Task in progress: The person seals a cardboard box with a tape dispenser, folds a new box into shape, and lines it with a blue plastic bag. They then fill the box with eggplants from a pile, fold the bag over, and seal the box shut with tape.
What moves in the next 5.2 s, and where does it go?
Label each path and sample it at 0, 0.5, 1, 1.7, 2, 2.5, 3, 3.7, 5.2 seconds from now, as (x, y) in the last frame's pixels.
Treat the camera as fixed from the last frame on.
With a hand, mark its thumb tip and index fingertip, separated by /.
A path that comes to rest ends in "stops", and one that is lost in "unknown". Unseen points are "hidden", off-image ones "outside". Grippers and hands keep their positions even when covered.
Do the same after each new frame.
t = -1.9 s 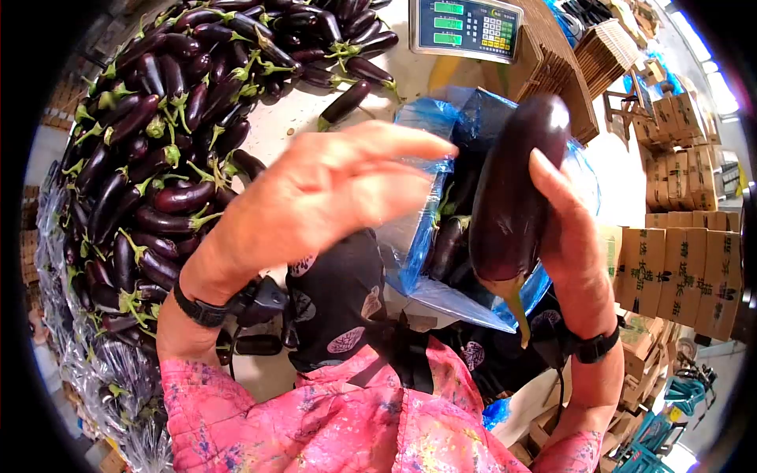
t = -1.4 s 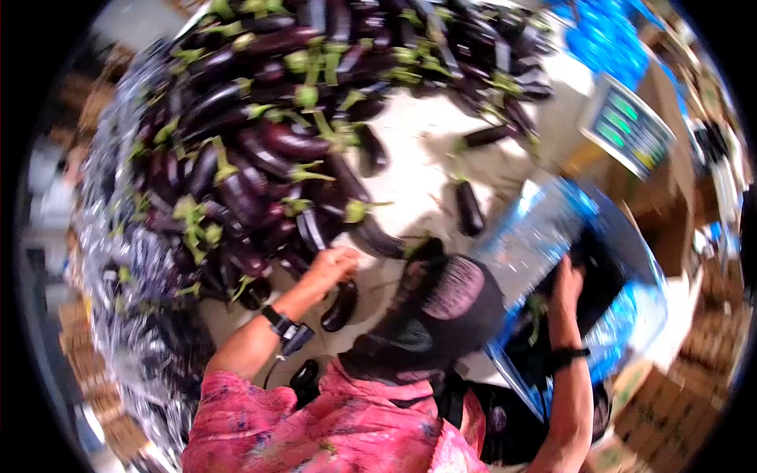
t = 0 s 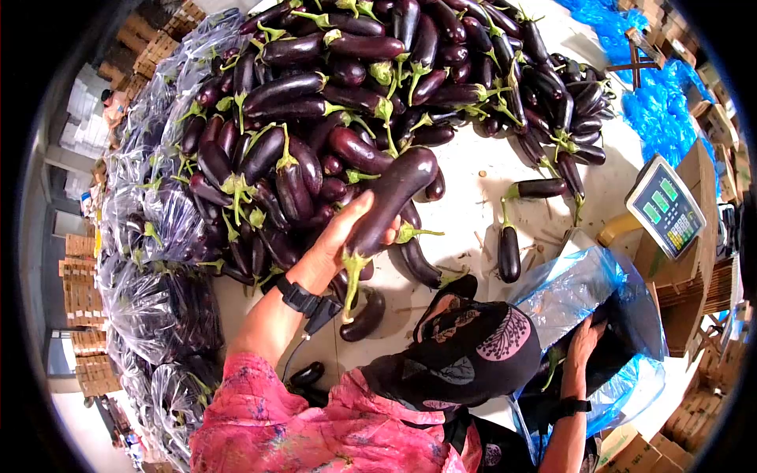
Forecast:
long purple eggplant: (390, 199) (310, 372) hidden hidden hidden hidden hidden hidden hidden
curved reddish-purple eggplant: (358, 150) (358, 150) (364, 150) (448, 203) (515, 243) (539, 268) (553, 282) (573, 315) hidden
left hand: (367, 196)/(390, 199) (300, 377)/(306, 365) (366, 158)/(377, 143) (440, 170)/(466, 198) (531, 199)/(538, 220) (574, 242)/(563, 245) (576, 276)/(568, 255) (586, 341)/(603, 291) (355, 265)/(326, 239)
right hand: (590, 312)/(605, 317) (591, 312)/(609, 313) (583, 321)/(604, 320) (584, 324)/(598, 319) (598, 333)/(607, 320) (576, 339)/(582, 325) (572, 341)/(584, 321) (577, 340)/(623, 305) (564, 356)/(571, 339)

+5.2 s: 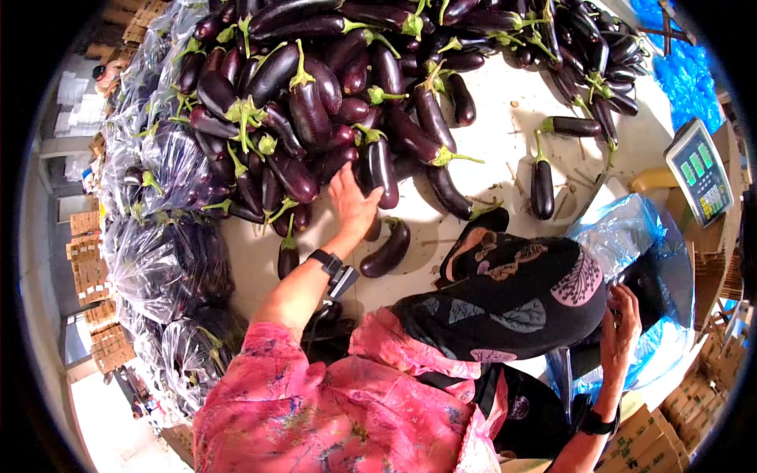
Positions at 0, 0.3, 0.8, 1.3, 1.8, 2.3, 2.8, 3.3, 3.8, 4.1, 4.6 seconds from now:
glossy purple eggplant: (381, 171) (385, 170) (468, 140) (667, 343) (629, 311) (629, 301) (628, 300) (622, 305) stops
plump long-stemmed eggplant: (413, 138) (413, 138) (413, 138) (413, 138) (413, 138) (413, 138) (420, 141) (529, 137) (673, 274) (619, 322) (637, 243)
left hand: (379, 192)/(347, 163) (392, 163)/(370, 157) (461, 169)/(470, 95) (629, 366)/(692, 369) (533, 207)/(543, 192) (415, 160)/(417, 148) (425, 155)/(438, 127) (542, 170)/(562, 124) (686, 355)/(707, 302) (646, 374)/(663, 326) (676, 322)/(693, 268)
right hand: (608, 305)/(615, 287) (597, 307)/(600, 292) (608, 308)/(611, 291) (688, 340)/(667, 309) (643, 302)/(637, 305) (628, 292)/(645, 298) (627, 292)/(645, 297) (645, 324)/(658, 314) (671, 352)/(669, 329) (656, 353)/(662, 347) (639, 364)/(651, 355)

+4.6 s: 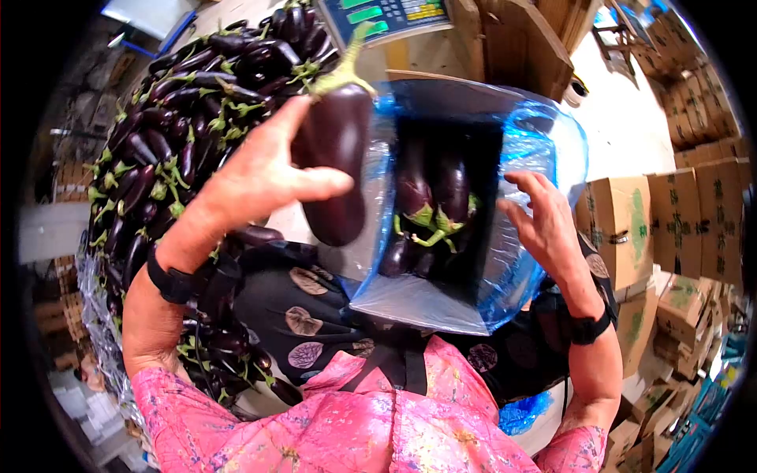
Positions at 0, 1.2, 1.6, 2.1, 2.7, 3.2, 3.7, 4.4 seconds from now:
plump long-stemmed eggplant: (336, 162) (284, 226) (272, 189) (278, 223) (301, 180) stops
curved dark eggplant: (296, 263) (296, 263) (296, 263) (296, 263) (296, 263) (300, 264) (239, 213) (241, 248)
left hand: (347, 180)/(339, 111) (289, 220)/(267, 207) (273, 188)/(260, 164) (281, 217)/(260, 203) (257, 222)/(251, 217) (301, 269)/(298, 249) (207, 212)/(251, 191) (236, 254)/(241, 229)
right hand: (505, 203)/(512, 178) (464, 219)/(458, 181) (462, 208)/(463, 169) (458, 220)/(448, 180) (454, 215)/(445, 182) (457, 217)/(447, 180) (463, 228)/(450, 181) (465, 237)/(447, 191)

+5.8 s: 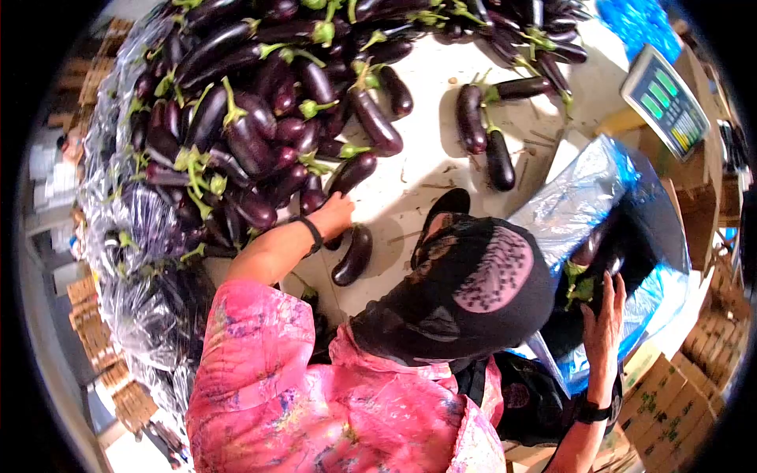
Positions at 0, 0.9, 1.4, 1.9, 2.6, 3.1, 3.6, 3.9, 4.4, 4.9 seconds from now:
thick curved eggplant: hidden (549, 141) (561, 330) (544, 311) (538, 302) (545, 308) (644, 288) (617, 300) (548, 294) (553, 302)
left hand: (335, 226)/(338, 224) (585, 220)/(587, 126) (561, 348)/(610, 335) (541, 321)/(573, 317) (542, 310)/(569, 284) (540, 315)/(560, 287) (644, 346)/(644, 319) (596, 317)/(591, 295) (577, 260)/(600, 244) (588, 273)/(606, 262)
right hand: (592, 309)/(610, 272) (591, 313)/(614, 280) (609, 317)/(629, 293) (609, 315)/(628, 295) (576, 338)/(578, 327) (590, 331)/(593, 315) (652, 345)/(669, 288) (605, 334)/(654, 302) (548, 328)/(583, 282) (553, 338)/(579, 312)

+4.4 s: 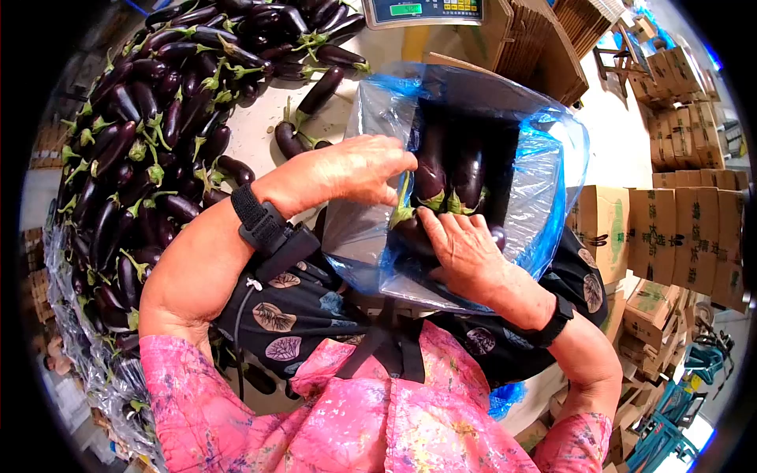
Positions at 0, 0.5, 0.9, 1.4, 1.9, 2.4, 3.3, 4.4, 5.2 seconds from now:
blue plastic bag: (455, 192) (455, 192) (455, 192) (455, 192) (455, 192) (456, 184) (456, 178) (474, 191) (439, 196)
left hand: (392, 199)/(412, 165) (408, 201)/(433, 175) (418, 186)/(431, 163) (432, 187)/(437, 175) (434, 182)/(443, 161) (394, 106)/(393, 66) (403, 64)/(397, 61) (440, 66)/(452, 61) (361, 100)/(353, 75)
right hand: (437, 269)/(426, 208) (444, 275)/(448, 235) (441, 270)/(447, 237) (443, 280)/(453, 242) (456, 260)/(463, 225) (552, 153)/(595, 117) (543, 117)/(545, 117) (465, 205)/(466, 197) (464, 230)/(458, 217)

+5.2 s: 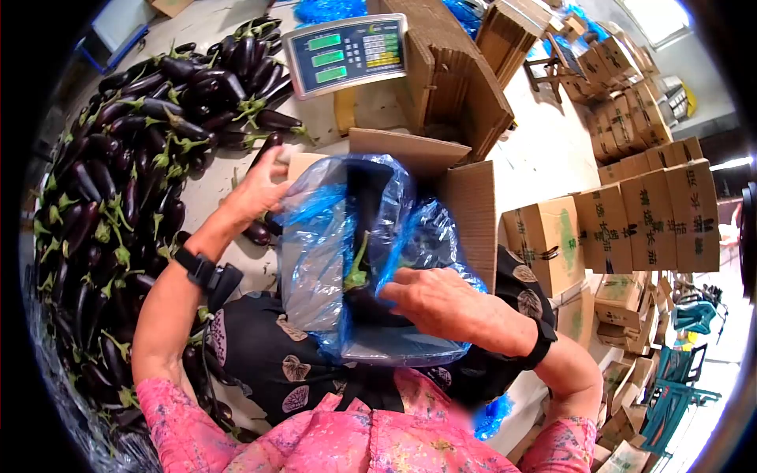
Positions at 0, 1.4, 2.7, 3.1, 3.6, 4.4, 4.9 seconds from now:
blue plastic bag: (381, 258) (396, 288) (399, 243) (391, 243) (392, 246) (390, 256) (396, 262)
left hand: (297, 182)/(287, 154) (401, 251)/(399, 237) (406, 208)/(414, 198) (378, 209)/(401, 198) (385, 195)/(392, 193) (388, 178)/(395, 169) (386, 272)/(391, 198)
right hand: (403, 292)/(396, 282) (472, 306)/(477, 299) (407, 274)/(405, 259) (399, 217)/(397, 207) (397, 221)/(398, 200) (370, 208)/(379, 189) (411, 319)/(414, 312)

